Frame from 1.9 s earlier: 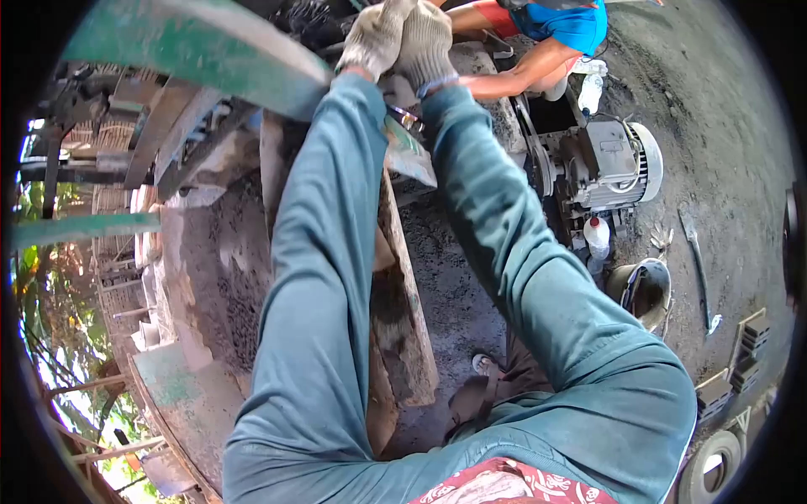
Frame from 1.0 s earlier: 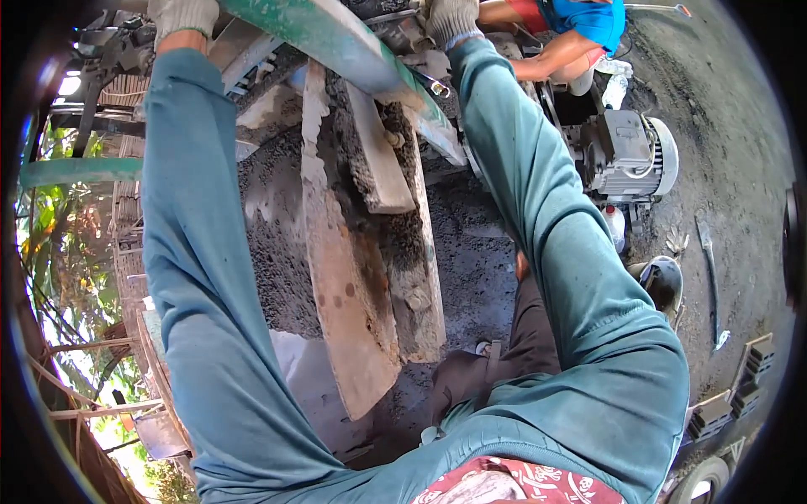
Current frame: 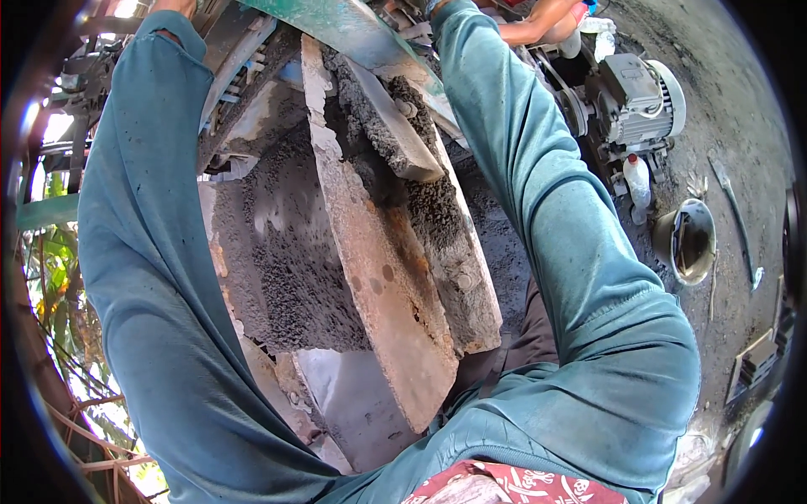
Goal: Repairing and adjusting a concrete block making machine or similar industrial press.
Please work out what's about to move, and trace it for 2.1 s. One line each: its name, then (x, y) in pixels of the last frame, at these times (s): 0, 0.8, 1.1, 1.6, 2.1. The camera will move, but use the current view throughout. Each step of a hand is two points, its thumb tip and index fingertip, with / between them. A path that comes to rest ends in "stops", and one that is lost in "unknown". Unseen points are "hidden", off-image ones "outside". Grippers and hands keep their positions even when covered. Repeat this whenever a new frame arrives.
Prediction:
silver offset ring wrench: outside (369, 6) outside outside outside

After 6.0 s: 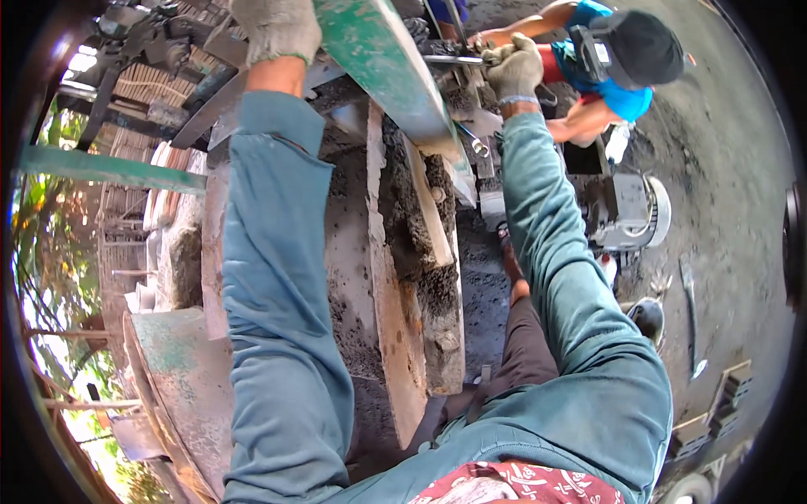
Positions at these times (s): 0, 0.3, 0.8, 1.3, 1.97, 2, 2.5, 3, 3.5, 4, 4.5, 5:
silver offset ring wrench: (454, 59) (497, 75) (580, 333) (387, 499) (317, 431) (315, 428) (260, 394) (252, 310) (247, 281) (197, 295) (220, 307) (237, 290)
left hand: outside outside (347, 381)/(352, 370) (415, 458)/(397, 438) (315, 426)/(308, 430) (311, 424)/(303, 428) (244, 388)/(227, 387) (244, 352)/(227, 333) (235, 332)/(234, 316) (212, 324)/(216, 305) (218, 296)/(226, 293) (238, 289)/(246, 294)
right hand: (518, 32)/(518, 47) (562, 45)/(561, 60) (650, 298)/(642, 327) (390, 502)/(423, 496) (319, 422)/(322, 417) (320, 420)/(322, 414) (292, 397)/(293, 387) (278, 360)/(287, 353) (271, 334)/(278, 326) (213, 326)/(214, 319) (218, 302)/(206, 281) (242, 297)/(241, 267)

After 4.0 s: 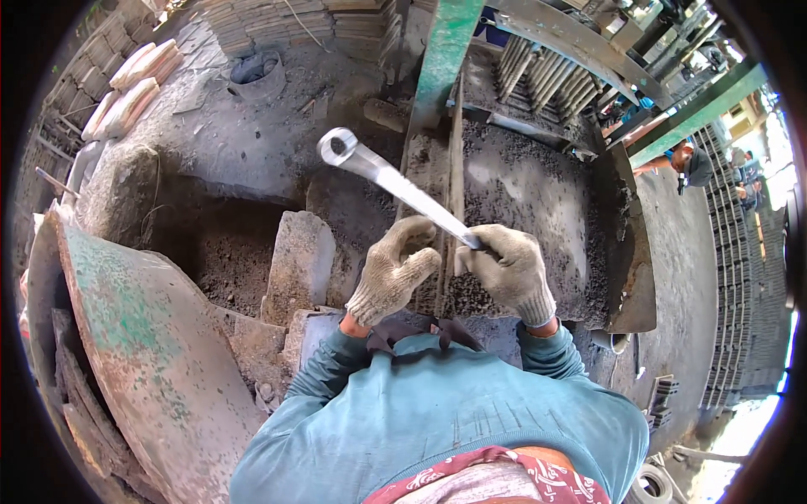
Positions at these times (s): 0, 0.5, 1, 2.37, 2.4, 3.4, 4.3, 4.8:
silver offset ring wrench: (410, 193) (314, 243) (321, 228) (381, 200) (381, 197) (429, 123) (417, 127) (412, 129)
left hand: (434, 251)/(428, 224) (332, 221)/(352, 221) (337, 227)/(348, 237) (379, 216)/(381, 225) (379, 210)/(381, 219) (426, 124)/(427, 132) (438, 129)/(437, 132) (432, 131)/(431, 132)
right hand: (468, 249)/(470, 239) (436, 219)/(455, 179) (456, 225)/(495, 187) (470, 241)/(498, 204) (470, 240)/(499, 204) (470, 248)/(501, 211) (469, 249)/(499, 223) (467, 236)/(492, 212)

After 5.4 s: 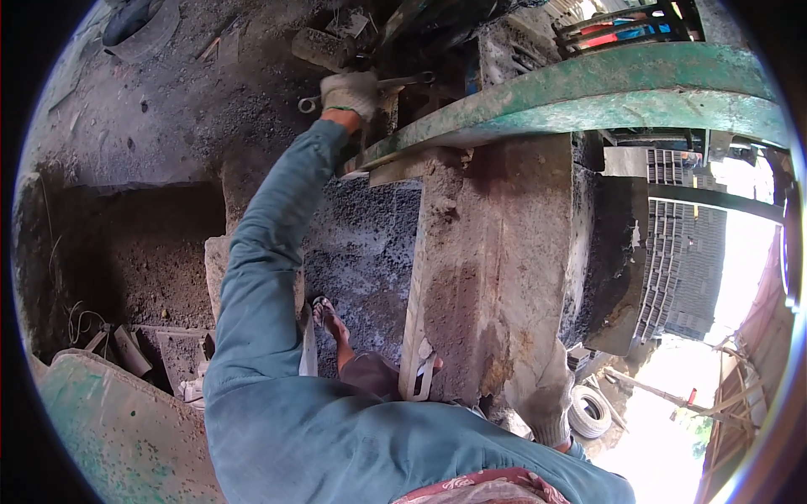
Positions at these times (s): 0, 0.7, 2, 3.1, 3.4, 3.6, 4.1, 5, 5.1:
silver offset ring wrench: (372, 88) (421, 94) (423, 95) (422, 94) (418, 94) (421, 95) (401, 67) (372, 82) (380, 83)
left hand: (372, 93)/(368, 89) (413, 108)/(409, 101) (410, 106)/(407, 103) (411, 103)/(406, 97) (411, 109)/(401, 108) (411, 112)/(403, 109) (382, 68)/(375, 67) (334, 63)/(343, 71) (327, 63)/(344, 70)

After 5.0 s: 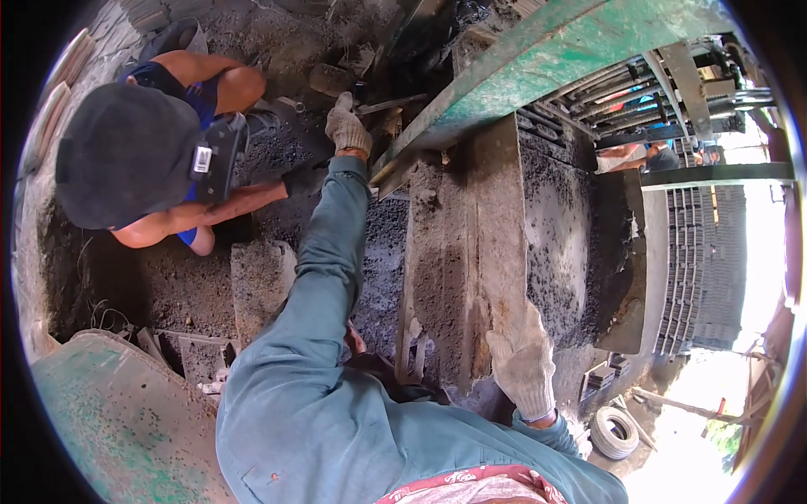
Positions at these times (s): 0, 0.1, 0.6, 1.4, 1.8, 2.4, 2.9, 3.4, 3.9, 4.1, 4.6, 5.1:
silver offset ring wrench: (376, 107) (382, 107) (379, 91) (382, 103) (403, 118) (395, 111) (390, 90) (396, 116) (388, 120) (394, 119) (410, 124) (403, 106)
left hand: (344, 92)/(352, 99) (337, 92)/(352, 98) (321, 62)/(333, 72) (328, 88)/(345, 107) (365, 124)/(380, 142) (354, 99)/(368, 120) (347, 58)/(351, 81) (353, 112)/(366, 132) (370, 120)/(365, 109) (365, 117)/(368, 115) (395, 135)/(395, 130) (391, 111)/(394, 110)
right hand: (495, 336)/(522, 299) (496, 336)/(523, 298) (503, 341)/(521, 309) (505, 345)/(526, 318) (505, 347)/(524, 324) (504, 348)/(524, 326) (509, 338)/(522, 316) (508, 337)/(520, 318) (503, 347)/(519, 324) (505, 339)/(521, 317) (507, 341)/(523, 321) (509, 339)/(524, 313)

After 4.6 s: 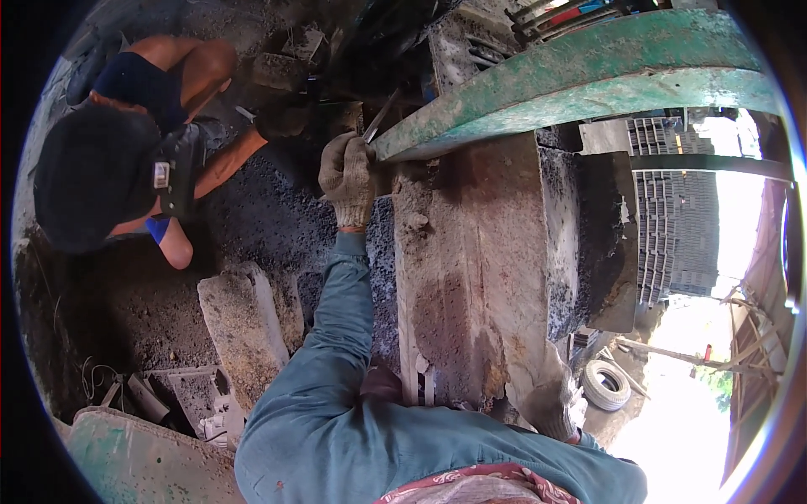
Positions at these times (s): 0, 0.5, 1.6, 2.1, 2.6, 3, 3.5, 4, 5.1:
silver offset ring wrench: (375, 126) (364, 106) (353, 113) (353, 108) (336, 84) (355, 80) (357, 119) (366, 128) (356, 109)
left hand: (357, 143)/(356, 135) (349, 115)/(352, 111) (300, 106)/(311, 103) (298, 101)/(305, 97) (284, 59)/(292, 59) (295, 54)/(306, 53) (309, 116)/(322, 115) (334, 125)/(340, 127) (304, 92)/(307, 97)

